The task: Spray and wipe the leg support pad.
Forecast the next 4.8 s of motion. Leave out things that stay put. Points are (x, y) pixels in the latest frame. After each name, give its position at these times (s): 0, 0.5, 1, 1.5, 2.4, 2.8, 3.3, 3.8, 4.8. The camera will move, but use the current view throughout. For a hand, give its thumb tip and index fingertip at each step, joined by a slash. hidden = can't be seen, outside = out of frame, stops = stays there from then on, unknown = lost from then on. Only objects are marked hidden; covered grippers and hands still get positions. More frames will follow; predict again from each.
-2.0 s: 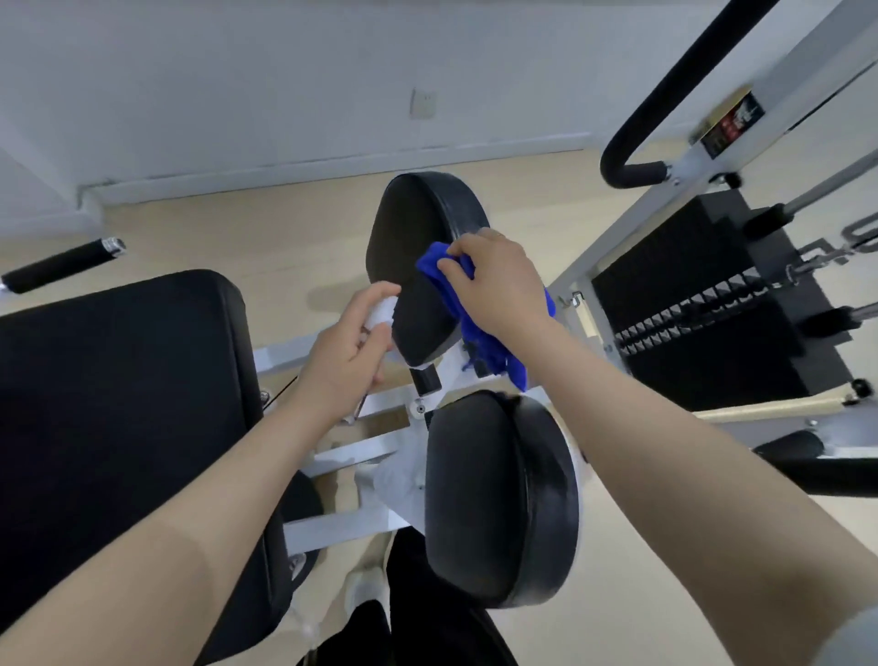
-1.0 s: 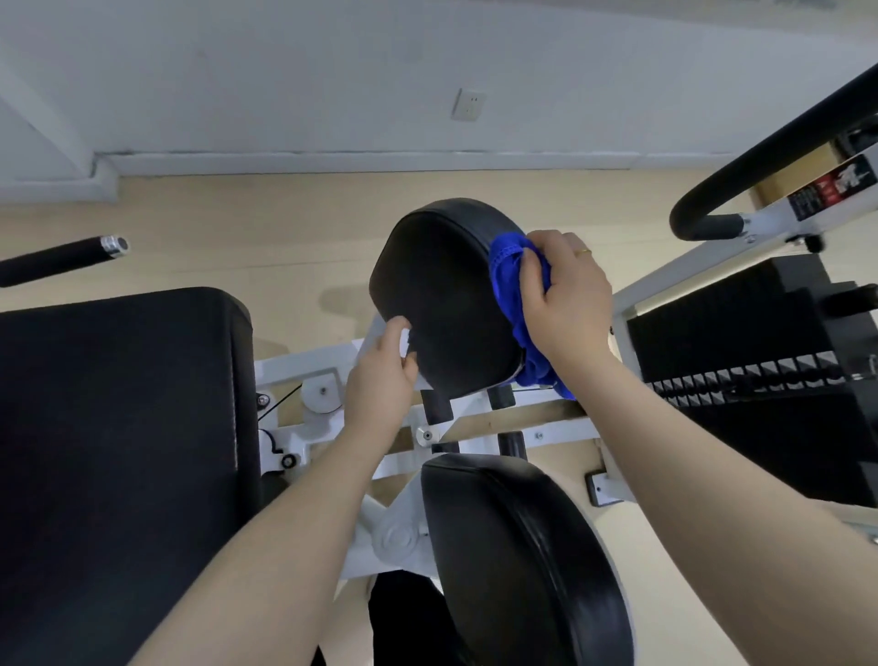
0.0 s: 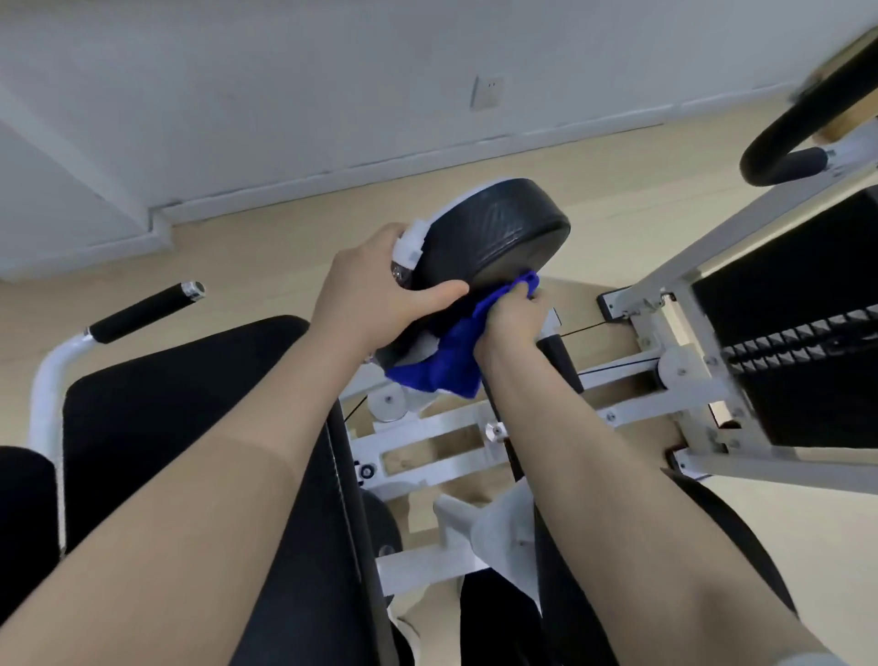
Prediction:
blue cleaning cloth: (460, 346) (498, 318) (535, 273) (548, 263) (543, 252) (494, 286) (482, 326) (452, 365) (437, 389)
small clear spray bottle: (406, 258) (392, 277) (389, 284) (389, 298) (385, 286) (354, 336) (356, 353) (352, 342) (348, 387)
black oval leg pad: (473, 264) (483, 257) (477, 250) (470, 255) (476, 254) (447, 282) (455, 283) (460, 281) (454, 299)
left hand: (463, 279)/(428, 257) (458, 291)/(423, 262) (452, 293)/(413, 240) (449, 309)/(413, 249) (441, 293)/(429, 262) (364, 334)/(389, 286) (395, 340)/(391, 320) (391, 327)/(391, 306) (371, 393)/(394, 340)
right hand: (519, 291)/(509, 286) (558, 270)/(549, 264) (574, 248)/(581, 218) (566, 220)/(539, 196) (481, 224)/(456, 212) (524, 239)/(526, 204) (490, 290)/(497, 284) (476, 328)/(481, 329) (433, 406)/(428, 383)

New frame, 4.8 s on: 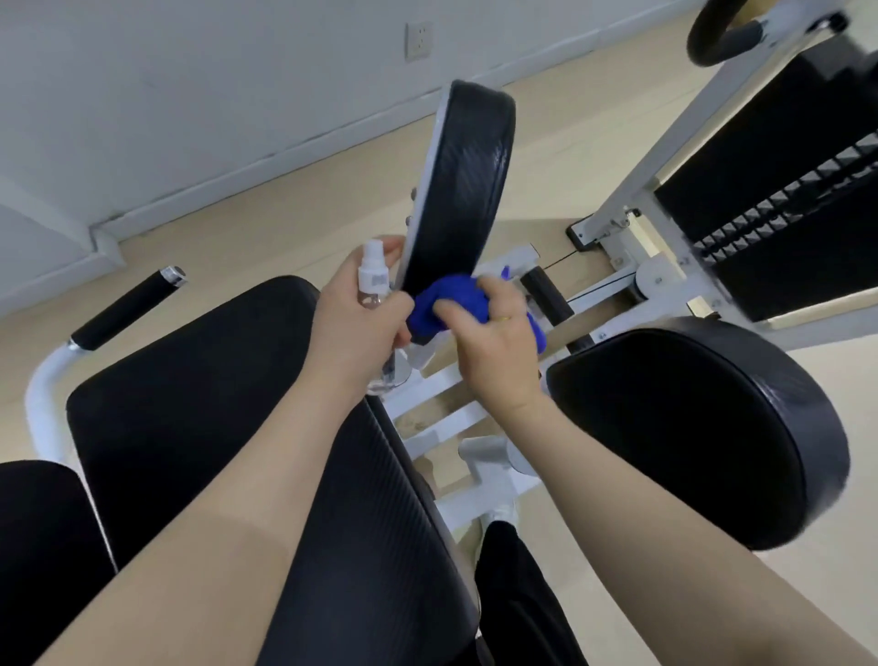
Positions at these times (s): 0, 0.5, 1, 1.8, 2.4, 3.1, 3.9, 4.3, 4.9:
blue cleaning cloth: (456, 302) (439, 270) (473, 227) (446, 253) (436, 270) (498, 236) (618, 161) (586, 257) (600, 212)
small clear spray bottle: (376, 302) (379, 250) (390, 188) (388, 198) (392, 215) (390, 213) (509, 102) (504, 100) (490, 152)
black oval leg pad: (460, 199) (471, 170) (501, 154) (487, 151) (480, 158) (471, 170) (559, 157) (539, 169) (535, 160)
left hand: (398, 305)/(413, 244) (401, 243)/(400, 184) (433, 181)/(412, 136) (431, 187)/(397, 143) (439, 204)/(396, 160) (435, 204)/(389, 156) (579, 92)/(512, 81) (562, 86)/(506, 102) (531, 131)/(468, 100)
right hand: (455, 321)/(446, 298) (468, 246)/(463, 224) (513, 208)/(520, 192) (455, 241)/(479, 230) (452, 247)/(445, 250) (525, 207)/(519, 201) (628, 162)/(629, 124) (596, 240)/(587, 217) (603, 200)/(619, 186)

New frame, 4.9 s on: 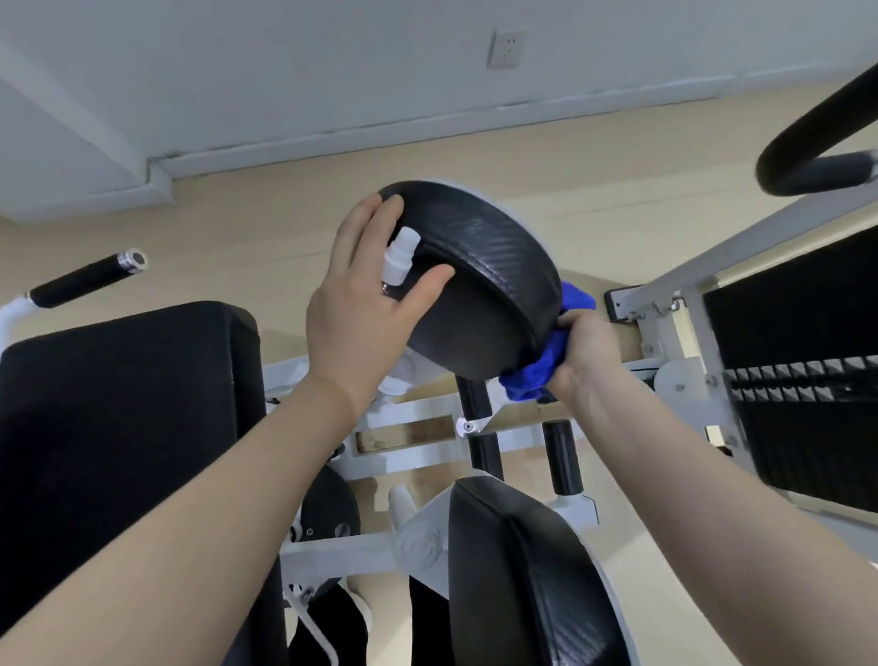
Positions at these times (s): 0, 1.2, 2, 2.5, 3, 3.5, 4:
blue cleaning cloth: (546, 350) (550, 244) (567, 278) (579, 197) (571, 291) (452, 367) (412, 345)
small clear spray bottle: (397, 266) (407, 306) (442, 291) (496, 288) (483, 279) (432, 245) (413, 227)
black oval leg pad: (469, 279) (492, 340) (487, 345) (455, 278) (433, 262) (464, 268) (482, 293)
left hand: (441, 262)/(397, 195) (439, 233)/(458, 239) (459, 321)/(501, 223) (502, 305)/(502, 245) (478, 275)/(483, 229) (456, 256)/(449, 188) (422, 231)/(453, 203)
right hand: (554, 336)/(576, 328) (536, 220)/(505, 214) (565, 265)/(542, 242) (581, 221)/(581, 180) (571, 303)/(567, 288) (461, 353)/(441, 354) (416, 343)/(406, 333)

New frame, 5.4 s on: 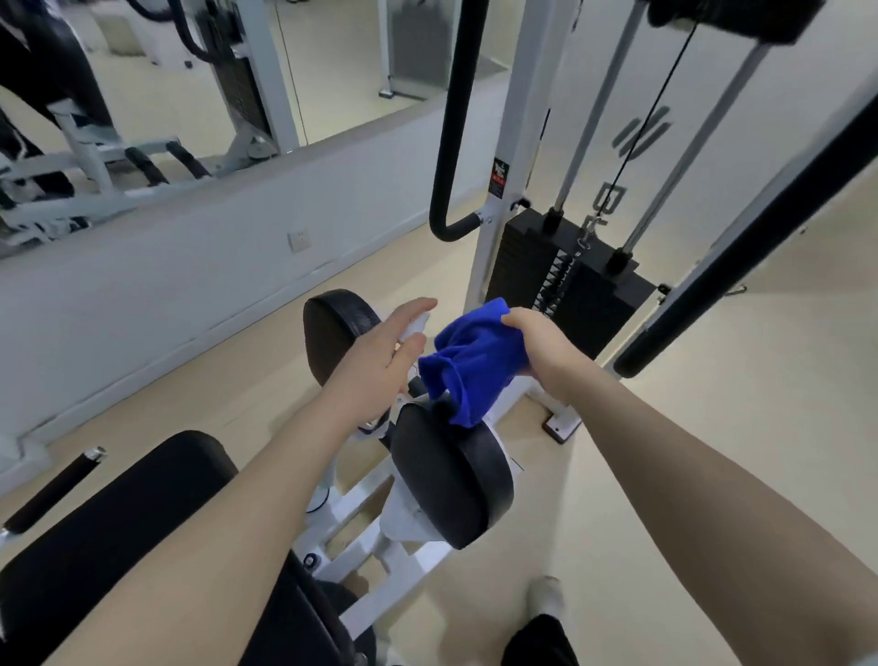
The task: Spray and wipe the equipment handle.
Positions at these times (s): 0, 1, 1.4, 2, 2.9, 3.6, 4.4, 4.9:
blue cleaning cloth: (475, 360) outside outside (869, 238) outside outside outside outside
small clear spray bottle: (412, 332) outside outside (767, 218) (823, 189) outside outside outside
left hand: (420, 328)/(436, 293) outside outside (788, 210)/(772, 183) (830, 178)/(862, 162) outside outside outside
right hand: (499, 319)/(492, 328) outside outside outside (867, 169)/(858, 135) outside outside outside

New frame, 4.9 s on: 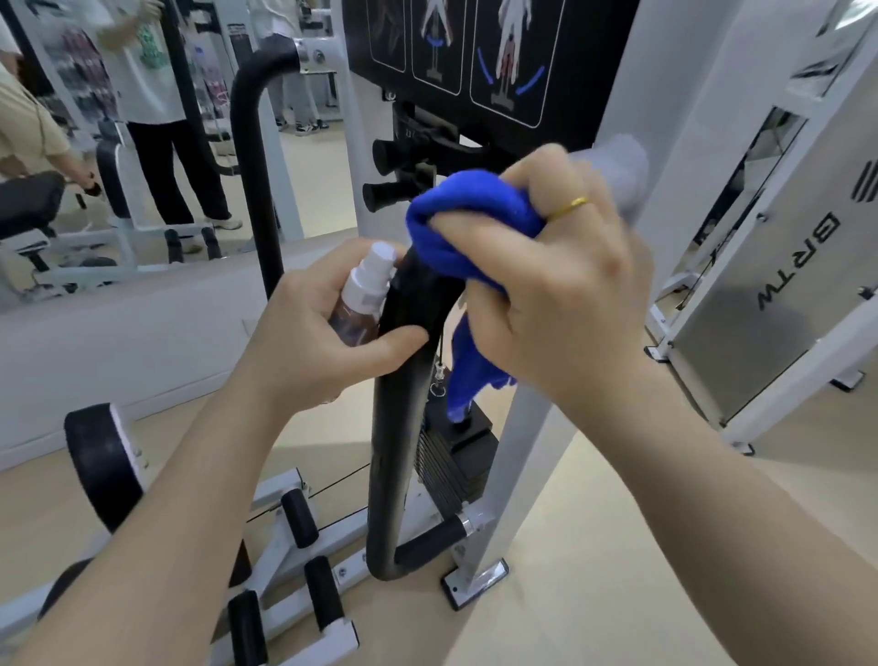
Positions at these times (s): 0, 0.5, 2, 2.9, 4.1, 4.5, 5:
blue cleaning cloth: (472, 261) (524, 217) (393, 372) (397, 471) (374, 539) (396, 563) (377, 555)
small clear spray bottle: (358, 305) (347, 319) (285, 458) (247, 492) (252, 541) (289, 519) (282, 540)
left hand: (421, 325)/(428, 266) (418, 327)/(402, 274) (328, 429)/(325, 419) (283, 466)/(281, 463) (286, 520)/(295, 494) (324, 505)/(319, 484) (304, 520)/(307, 497)
right hand: (498, 230)/(456, 221) (553, 208)/(500, 172) (410, 335)/(403, 350) (360, 432)/(360, 444) (397, 544)/(377, 488) (406, 572)/(379, 508) (383, 549)/(355, 489)

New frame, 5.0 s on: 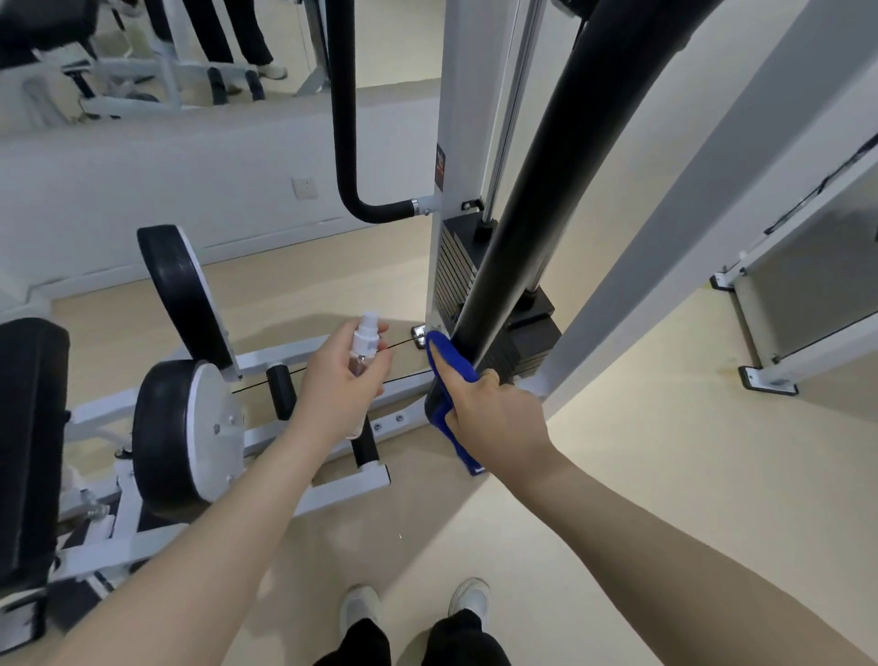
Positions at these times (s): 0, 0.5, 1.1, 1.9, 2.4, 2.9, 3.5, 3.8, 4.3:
blue cleaning cloth: (453, 391) (487, 329) (472, 322) (432, 391) (536, 482) (528, 456) (490, 426) (440, 440) (440, 439)
small clear spray bottle: (364, 360) (323, 354) (346, 350) (343, 394) (422, 389) (480, 385) (420, 417) (416, 402) (416, 399)
left hand: (386, 346)/(390, 325) (351, 338)/(355, 326) (371, 345)/(372, 342) (365, 391)/(359, 376) (479, 447)/(489, 402) (476, 421)/(480, 385) (442, 413)/(429, 387) (442, 408)/(430, 384) (441, 408)/(427, 378)
right hand: (456, 389)/(440, 324) (441, 357)/(446, 343) (451, 343)/(448, 336) (430, 438)/(419, 441) (534, 439)/(531, 423) (523, 414)/(516, 393) (490, 404)/(474, 385) (452, 406)/(438, 398) (454, 404)/(434, 400)

